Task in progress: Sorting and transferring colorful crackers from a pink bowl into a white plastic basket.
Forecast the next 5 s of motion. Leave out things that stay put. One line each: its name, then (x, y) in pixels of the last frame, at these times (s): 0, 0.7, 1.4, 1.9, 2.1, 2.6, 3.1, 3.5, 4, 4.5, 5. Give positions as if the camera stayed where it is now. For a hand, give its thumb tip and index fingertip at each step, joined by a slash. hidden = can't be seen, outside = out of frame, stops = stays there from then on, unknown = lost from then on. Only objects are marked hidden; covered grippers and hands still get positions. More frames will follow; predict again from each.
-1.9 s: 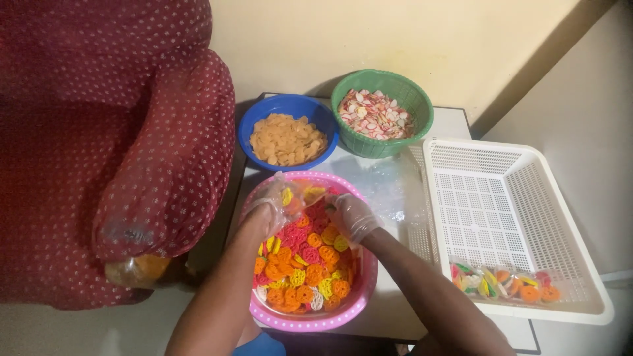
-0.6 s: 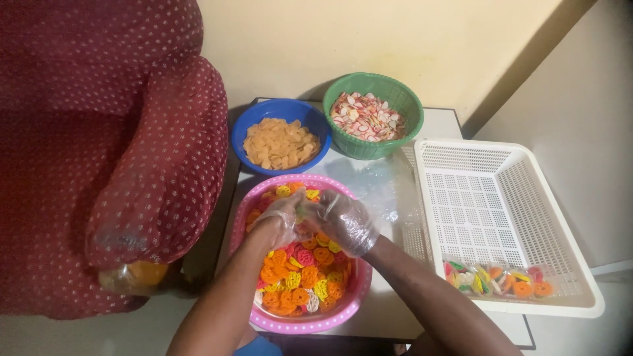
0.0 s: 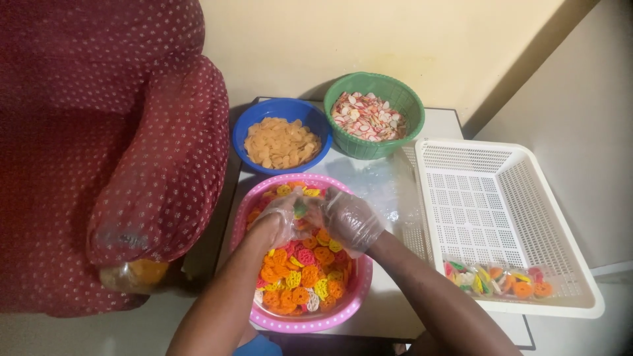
clear plastic bag of colorful crackers: (305, 215) (305, 212) (311, 213) (293, 205) (293, 202) (296, 207) (298, 208) (301, 209) (306, 214) (309, 216) (311, 222)
yellow lattice cracker: hidden hidden hidden hidden hidden hidden (338, 219) (329, 190) (310, 219) hidden hidden
left hand: (299, 183)/(307, 200) (301, 185)/(304, 200) (306, 186)/(315, 204) (281, 177)/(291, 194) (278, 179)/(289, 192) (282, 182)/(290, 194) (285, 188)/(288, 200) (288, 186)/(291, 201) (299, 185)/(306, 204) (311, 190)/(309, 210) (315, 189)/(312, 209)
right hand: (336, 204)/(337, 203) (323, 209)/(327, 214) (323, 196)/(321, 191) (333, 203)/(329, 193) (338, 236)/(335, 228) (341, 236)/(344, 233) (339, 224)/(339, 220) (325, 195)/(324, 192) (316, 221)/(313, 220) (312, 228)/(314, 225) (331, 236)/(323, 233)

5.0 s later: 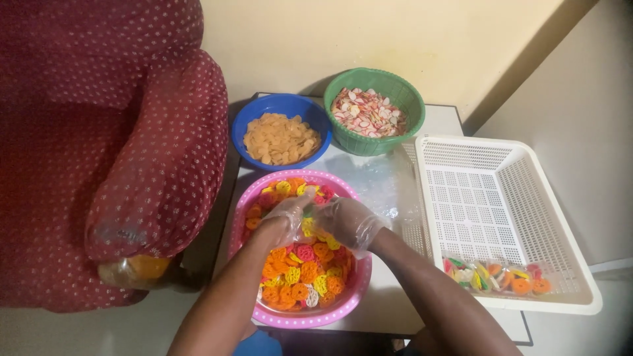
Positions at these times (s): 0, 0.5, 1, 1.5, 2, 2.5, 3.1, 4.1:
clear plastic bag of colorful crackers: (311, 218) (311, 216) (310, 210) (304, 209) (291, 203) (293, 204) (295, 205) (299, 204)
left hand: (315, 185)/(312, 205) (310, 184)/(300, 201) (303, 174)/(315, 195) (304, 189)/(307, 189) (282, 179)/(288, 189) (283, 179)/(290, 187) (286, 179)/(293, 186) (286, 177)/(292, 191)
right hand: (331, 232)/(323, 229) (319, 199)/(315, 203) (321, 196)/(316, 180) (319, 194)/(321, 173) (333, 209)/(329, 206) (325, 212)/(325, 207) (322, 208)/(327, 213) (315, 203)/(332, 205)

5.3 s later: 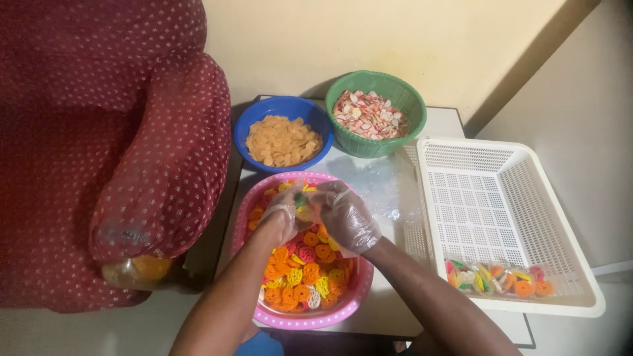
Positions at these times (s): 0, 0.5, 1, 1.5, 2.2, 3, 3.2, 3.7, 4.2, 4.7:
clear plastic bag of colorful crackers: (306, 209) (302, 207) (280, 194) (283, 195) (297, 212) (300, 213) (300, 210) (300, 208) (308, 215) (310, 218)
white lattice cracker: (314, 299) (314, 299) (314, 299) hidden hidden hidden hidden (331, 195) hidden hidden
left hand: (301, 181)/(305, 194) (297, 187)/(302, 196) (264, 165)/(270, 181) (268, 167)/(279, 179) (300, 186)/(299, 190) (299, 179)/(298, 193) (296, 176)/(294, 190) (294, 179)/(294, 195) (311, 192)/(309, 203) (310, 186)/(314, 197)
right hand: (320, 198)/(314, 201) (315, 197)/(310, 191) (301, 261)/(298, 260) (312, 308)/(318, 307) (315, 308)/(324, 303) (307, 275)/(309, 272) (315, 247)/(312, 244) (331, 201)/(333, 196) (321, 218)/(323, 192) (315, 210)/(317, 202)

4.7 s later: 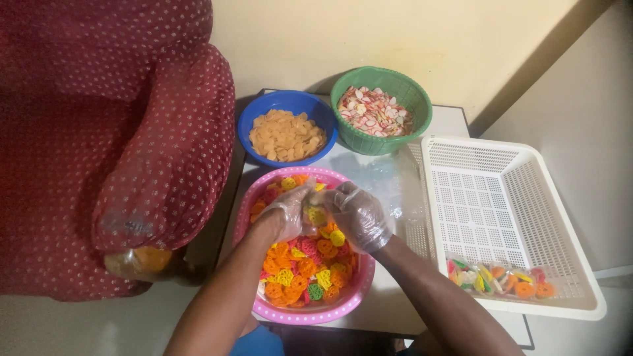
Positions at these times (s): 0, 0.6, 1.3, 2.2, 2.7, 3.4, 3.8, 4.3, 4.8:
clear plastic bag of colorful crackers: (315, 212) (313, 211) (315, 211) (309, 251) (310, 249) (287, 210) (287, 210) (303, 206) (316, 212)
orange lattice cracker: hidden hidden hidden hidden hidden hidden (298, 187) (321, 175) (321, 205)
left hand: (315, 180)/(318, 191) (316, 174)/(319, 188) (313, 184)/(321, 196) (297, 227)/(308, 236) (293, 218)/(303, 231) (266, 189)/(278, 193) (274, 194)/(275, 192) (288, 193)/(286, 189) (299, 194)/(299, 192)
right hand: (320, 204)/(322, 197) (322, 201)/(325, 204) (327, 197)/(316, 197) (313, 237)/(310, 242) (331, 234)/(318, 232) (307, 189)/(306, 185) (291, 184)/(294, 184) (321, 181)/(326, 181) (330, 215)/(336, 211)

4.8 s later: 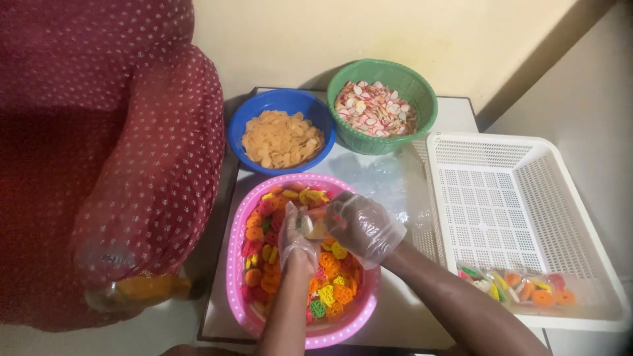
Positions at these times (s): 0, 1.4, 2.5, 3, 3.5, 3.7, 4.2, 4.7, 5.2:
clear plastic bag of colorful crackers: (314, 223) (294, 224) (287, 222) (287, 225) (292, 226) (294, 227) (301, 233) (306, 232) (307, 233)
orange lattice cracker: (318, 215) (297, 228) hidden hidden hidden hidden hidden hidden hidden
orange lattice cracker: hidden hidden hidden hidden (322, 202) (323, 198) (311, 226) (307, 222) hidden
left hand: (294, 205)/(294, 202) (270, 208)/(283, 211) (263, 213)/(260, 210) (264, 211)/(261, 209) (267, 213)/(263, 210) (268, 214)/(265, 211) (284, 209)/(287, 207) (288, 208)/(301, 213) (290, 205)/(300, 210)
right hand: (329, 225)/(335, 221) (331, 203)/(325, 197) (303, 205)/(309, 190) (304, 210)/(306, 188) (321, 200)/(317, 196) (328, 199)/(321, 191) (318, 227)/(307, 217) (316, 227)/(310, 221) (312, 239)/(312, 223)

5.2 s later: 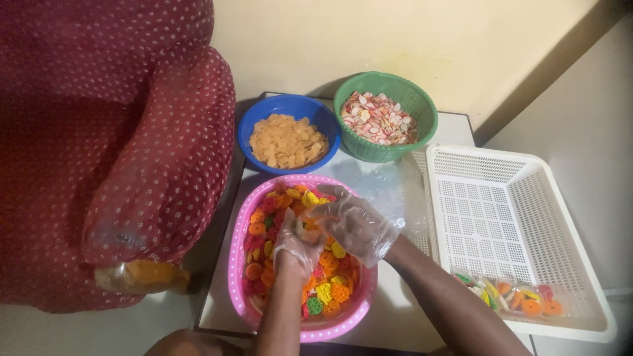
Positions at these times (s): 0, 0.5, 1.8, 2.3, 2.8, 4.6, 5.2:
clear plastic bag of colorful crackers: (310, 227) (331, 224) (512, 266) (482, 257) (449, 260) hidden (449, 256)
left hand: (294, 201)/(303, 206) (312, 201)/(323, 205) (514, 240)/(510, 237) (480, 230)/(476, 232) (450, 246)/(448, 239) (335, 233)/(342, 224) (320, 231)/(326, 209)
right hand: (315, 232)/(315, 217) (345, 218)/(348, 217) (540, 257)/(532, 257) (508, 255)/(502, 258) (461, 270)/(459, 272) (397, 214)/(395, 212) (379, 208)/(384, 197)

